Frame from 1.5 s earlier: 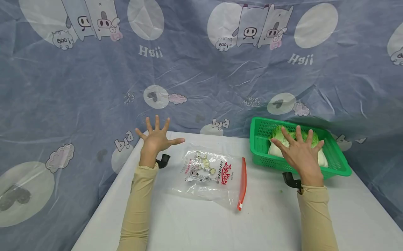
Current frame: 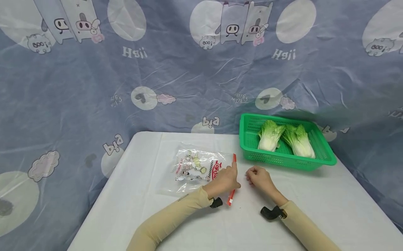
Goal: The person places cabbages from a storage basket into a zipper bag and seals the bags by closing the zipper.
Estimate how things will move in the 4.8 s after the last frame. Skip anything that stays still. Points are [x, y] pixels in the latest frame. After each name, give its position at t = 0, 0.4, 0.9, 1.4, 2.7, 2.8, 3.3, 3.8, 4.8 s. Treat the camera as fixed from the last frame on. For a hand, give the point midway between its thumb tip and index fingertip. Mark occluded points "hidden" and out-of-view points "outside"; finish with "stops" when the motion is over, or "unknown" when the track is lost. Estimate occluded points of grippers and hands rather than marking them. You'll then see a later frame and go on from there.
clear zipper bag with red seal: [198, 173] [194, 169] [186, 164] [182, 160] [179, 164] [179, 164] [178, 165] [178, 164] [177, 161]
small napa cabbage: [270, 136] [270, 136] [270, 136] [270, 136] [270, 136] [270, 136] [270, 136] [267, 134] [261, 124]
left hand: [242, 175] [230, 172] [220, 156] [200, 141] [212, 153] [212, 153] [212, 153] [212, 154] [208, 147]
right hand: [253, 173] [248, 174] [228, 163] [223, 162] [275, 135] [275, 135] [275, 137] [272, 137] [267, 126]

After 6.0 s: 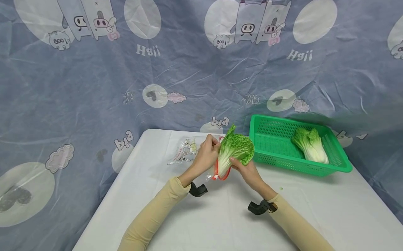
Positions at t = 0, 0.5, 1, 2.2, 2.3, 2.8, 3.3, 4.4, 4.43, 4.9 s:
clear zipper bag with red seal: [196, 158] [197, 159] [199, 159] [206, 164] [207, 164] [210, 163] [222, 162] [227, 148] [227, 149] [229, 156]
small napa cabbage: [230, 153] [226, 161] [225, 162] [222, 163] [221, 163] [222, 162] [228, 161] [232, 146] [232, 148] [230, 154]
left hand: [223, 144] [227, 144] [229, 144] [231, 146] [231, 146] [228, 145] [226, 149] [210, 129] stops
right hand: [236, 153] [230, 160] [229, 160] [234, 163] [240, 162] [247, 152] [250, 148] [273, 139] stops

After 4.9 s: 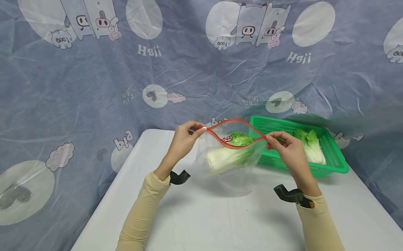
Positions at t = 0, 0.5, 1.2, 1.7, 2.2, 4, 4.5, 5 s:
clear zipper bag with red seal: [230, 156] [225, 157] [191, 138] [194, 151] [198, 161] [201, 171] stops
small napa cabbage: [230, 154] [224, 168] [187, 145] [190, 158] [191, 165] [195, 172] stops
small napa cabbage: [311, 147] [311, 147] [311, 147] [311, 147] [311, 147] [311, 147] [307, 145] [305, 129]
left hand: [210, 128] [206, 127] [174, 113] [201, 150] [226, 162] [232, 165] [231, 163] [229, 158]
right hand: [272, 137] [268, 137] [233, 123] [230, 133] [236, 142] [318, 151] [314, 152] [310, 139]

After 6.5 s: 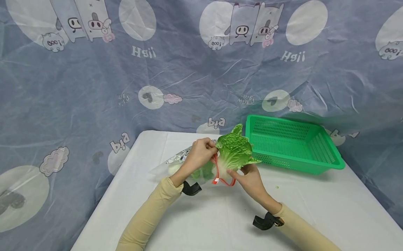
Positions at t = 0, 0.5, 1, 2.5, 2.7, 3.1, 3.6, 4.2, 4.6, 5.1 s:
clear zipper bag with red seal: [195, 167] [195, 166] [198, 169] [198, 172] [197, 171] [196, 171] [197, 169] [211, 161] [217, 160] [221, 156]
small napa cabbage: [231, 155] [231, 160] [222, 170] [212, 178] [211, 176] [212, 172] [211, 170] [220, 161] [229, 160] [228, 154]
left hand: [222, 150] [223, 150] [227, 150] [241, 166] [238, 163] [227, 150] [225, 149] [214, 136] [213, 154] [211, 154]
right hand: [238, 161] [236, 166] [228, 170] [227, 170] [225, 173] [230, 175] [235, 162] [251, 147] [256, 141] [260, 137]

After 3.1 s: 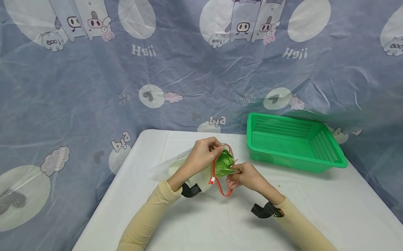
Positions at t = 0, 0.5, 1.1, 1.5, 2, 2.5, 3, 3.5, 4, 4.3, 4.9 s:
clear zipper bag with red seal: [197, 170] [198, 168] [212, 160] [218, 159] [222, 155] [217, 153] [215, 153] [207, 142] [210, 148] [210, 149] [211, 152]
small napa cabbage: [187, 172] [187, 172] hidden hidden hidden [213, 172] [215, 172] [199, 157] [206, 165] stops
small napa cabbage: [213, 171] [212, 170] [221, 160] [229, 159] [229, 154] [224, 147] [225, 145] [216, 138] [219, 142] [219, 143] [219, 148]
left hand: [228, 149] [226, 148] [214, 135] [214, 153] [212, 154] [200, 130] [194, 130] [184, 115] [191, 120] [191, 122] [192, 124]
right hand: [231, 174] [236, 161] [252, 146] [257, 139] [262, 136] [261, 140] [264, 133] [255, 133] [254, 132] [253, 133] [244, 139]

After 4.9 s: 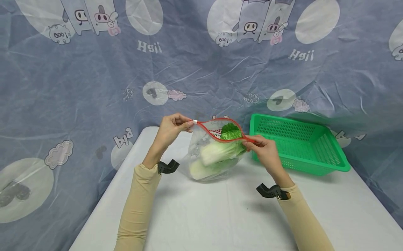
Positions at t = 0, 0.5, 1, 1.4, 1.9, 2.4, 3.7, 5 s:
clear zipper bag with red seal: [215, 151] [213, 153] [210, 153] [209, 153] [202, 149] [207, 155] [204, 156] [202, 155]
small napa cabbage: [212, 167] [207, 168] [203, 168] [202, 168] [192, 164] [191, 168] stops
small napa cabbage: [224, 147] [221, 152] [219, 151] [219, 149] [211, 147] [214, 154] [217, 158] [215, 154]
left hand: [197, 123] [197, 124] [196, 124] [196, 122] [194, 118] [209, 128] [207, 127] [196, 121]
right hand: [248, 140] [243, 147] [243, 145] [247, 141] [247, 141] [243, 136] [229, 144] [246, 151]

